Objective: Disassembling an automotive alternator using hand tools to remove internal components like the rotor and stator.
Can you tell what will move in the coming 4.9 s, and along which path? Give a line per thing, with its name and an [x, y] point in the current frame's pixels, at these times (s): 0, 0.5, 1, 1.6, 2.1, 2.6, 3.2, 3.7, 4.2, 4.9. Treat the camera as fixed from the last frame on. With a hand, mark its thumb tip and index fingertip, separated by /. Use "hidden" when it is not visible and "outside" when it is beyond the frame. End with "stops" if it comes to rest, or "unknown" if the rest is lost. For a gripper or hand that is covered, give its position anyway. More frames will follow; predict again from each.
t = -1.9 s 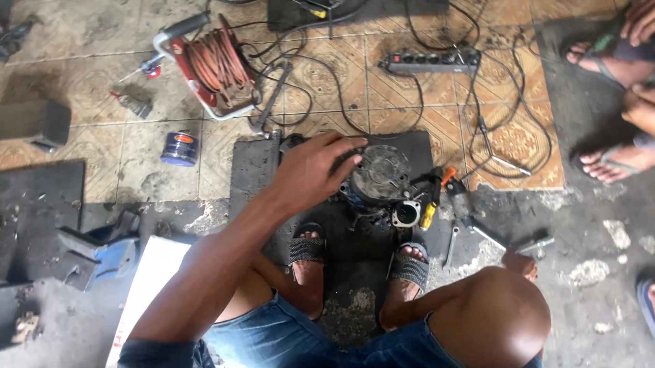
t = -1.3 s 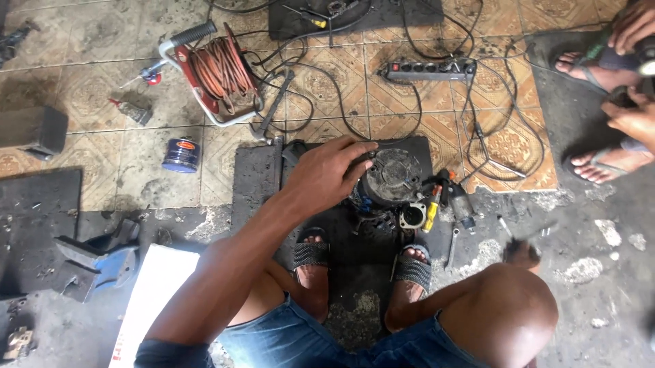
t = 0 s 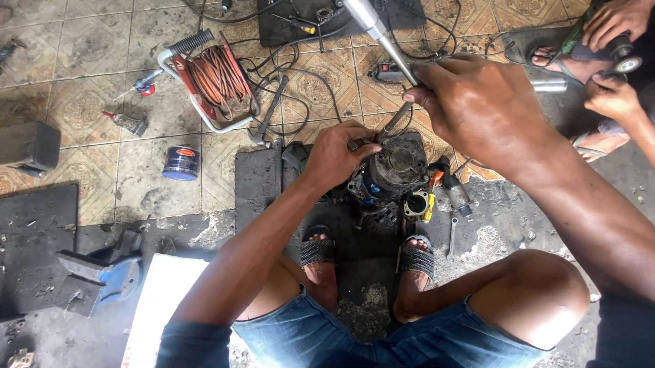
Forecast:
Y-shaped socket wrench: [428, 90] [409, 93] [389, 97] [402, 96] [409, 100] [398, 87] [393, 90] [381, 110] [395, 96] [398, 94]
right hand: [421, 91]/[421, 70] [401, 102]/[395, 100] [383, 103]/[375, 115] [414, 99]/[393, 97] [403, 90]/[393, 80] [415, 110]/[385, 101] [390, 90]/[381, 89] [366, 127]/[362, 123] [393, 105]/[384, 102] [386, 85]/[374, 70]

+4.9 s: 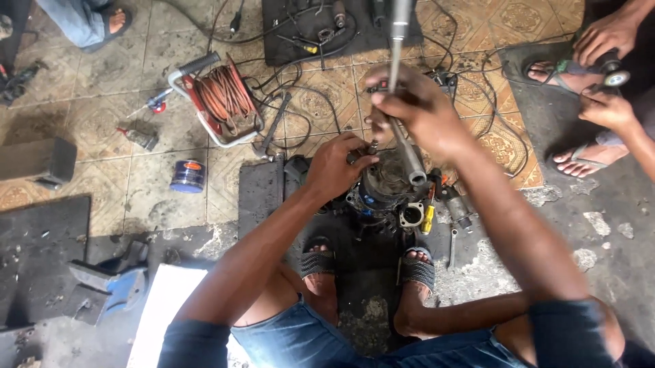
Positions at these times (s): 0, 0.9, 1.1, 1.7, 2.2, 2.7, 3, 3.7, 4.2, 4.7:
Y-shaped socket wrench: [391, 106] [397, 106] [388, 106] [396, 110] [383, 103] [386, 110] [364, 125] [383, 123] [388, 126] [392, 120]
right hand: [379, 98]/[369, 84] [379, 104]/[374, 101] [380, 118]/[384, 116] [386, 103]/[376, 94] [387, 121]/[368, 111] [375, 116]/[377, 114] [382, 138]/[357, 137] [390, 97]/[384, 82] [372, 142]/[403, 107] [390, 120]/[389, 103]

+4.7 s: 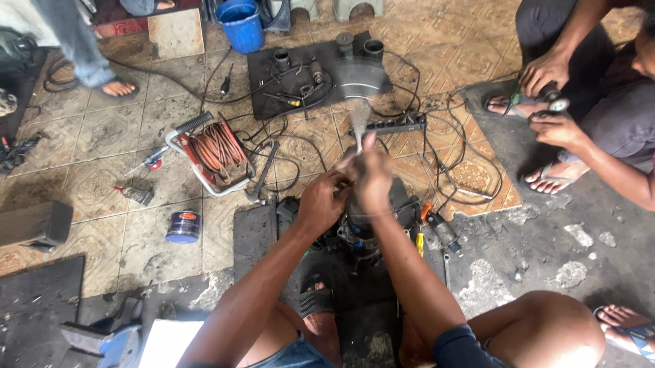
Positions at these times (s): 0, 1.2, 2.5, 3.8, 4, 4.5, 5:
Y-shaped socket wrench: [359, 151] [347, 163] [352, 165] [425, 101] [461, 107] [564, 122] [556, 134]
long through bolt: hidden hidden hidden [350, 173] [354, 161] [365, 150] [483, 229]
left hand: [350, 186]/[350, 183] [351, 186]/[352, 186] [347, 191]/[347, 188] [360, 163]/[352, 155] [364, 147]/[355, 137] [349, 125]/[340, 115] [481, 236]/[472, 224]
right hand: [357, 151]/[355, 137] [348, 182]/[350, 147] [341, 173]/[352, 147] [439, 72]/[413, 116] [536, 64]/[490, 101] [588, 108]/[558, 130] [579, 118]/[551, 138]

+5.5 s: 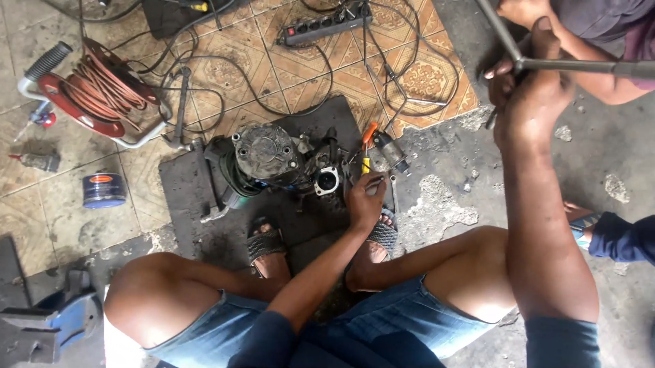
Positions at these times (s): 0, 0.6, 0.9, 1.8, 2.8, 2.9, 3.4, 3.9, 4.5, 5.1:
Y-shaped socket wrench: [520, 63] [466, 79] [392, 109] [305, 143] [278, 133] [284, 134] [297, 137] [263, 120] [286, 123] [297, 100]
long through bolt: [375, 186] [356, 170] [355, 195] [304, 242] hidden hidden hidden hidden hidden hidden
left hand: [384, 183]/[381, 176] [360, 180]/[357, 171] [376, 218]/[368, 210] [267, 191]/[237, 164] [332, 170]/[300, 117] [334, 168]/[300, 109] [342, 169]/[297, 94] [332, 171]/[309, 122] [315, 148]/[310, 142] [320, 153]/[308, 141]
right hand: [555, 27]/[518, 69] [484, 54]/[468, 71] [399, 109]/[392, 116] [277, 133]/[296, 156] [287, 157]/[283, 113] [284, 154]/[263, 82] [220, 93]/[226, 92] [186, 91]/[192, 90] [253, 133]/[252, 93] [289, 114]/[308, 117]

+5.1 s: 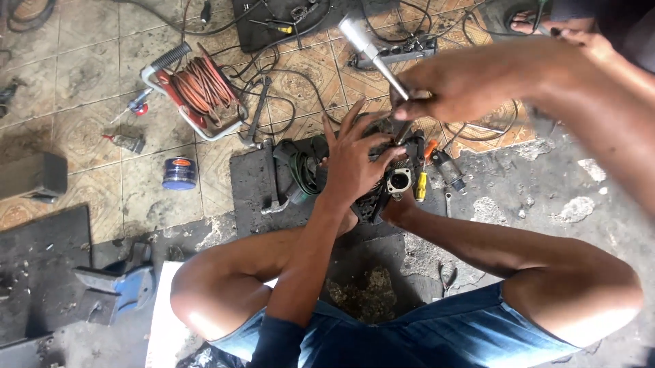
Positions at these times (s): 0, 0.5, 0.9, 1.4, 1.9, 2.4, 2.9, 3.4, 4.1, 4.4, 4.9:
Y-shaped socket wrench: [409, 100] [401, 114] [411, 109] [403, 141] [416, 124] [438, 146] [429, 136] [420, 126] [445, 121] [433, 135] [434, 154]
left hand: [404, 156]/[391, 144] [389, 145]/[385, 131] [381, 165]/[379, 132] [362, 142]/[363, 110] [349, 142]/[350, 107] [348, 146]/[347, 114] [351, 148]/[350, 117] [353, 153]/[351, 118] [354, 155]/[350, 131] [347, 156]/[349, 123] [347, 158]/[350, 126]
right hand: [404, 111]/[411, 118] [376, 119]/[386, 66] [408, 104]/[397, 107] [404, 167]/[398, 157] [418, 137]/[410, 136] [450, 139]/[431, 142] [429, 142]/[408, 135] [418, 130]/[407, 133] [436, 116]/[422, 86] [453, 131]/[453, 95] [446, 108]/[417, 155]

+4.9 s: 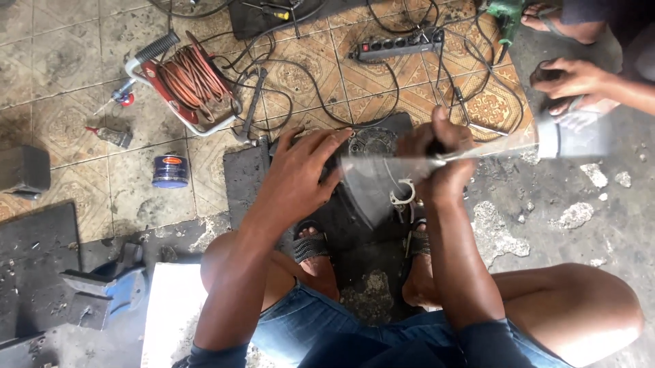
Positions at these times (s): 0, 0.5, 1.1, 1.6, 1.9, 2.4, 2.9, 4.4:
Y-shaped socket wrench: [440, 159] [429, 142] [413, 149] [449, 143] [442, 143] [418, 149] [435, 159] [438, 145]
right hand: [455, 111]/[422, 159] [440, 127]/[453, 108] [427, 148]/[415, 136] [467, 122]/[424, 163] [472, 141]/[458, 107] [384, 144]/[483, 129] [456, 128]/[421, 173] [460, 136]/[452, 126]

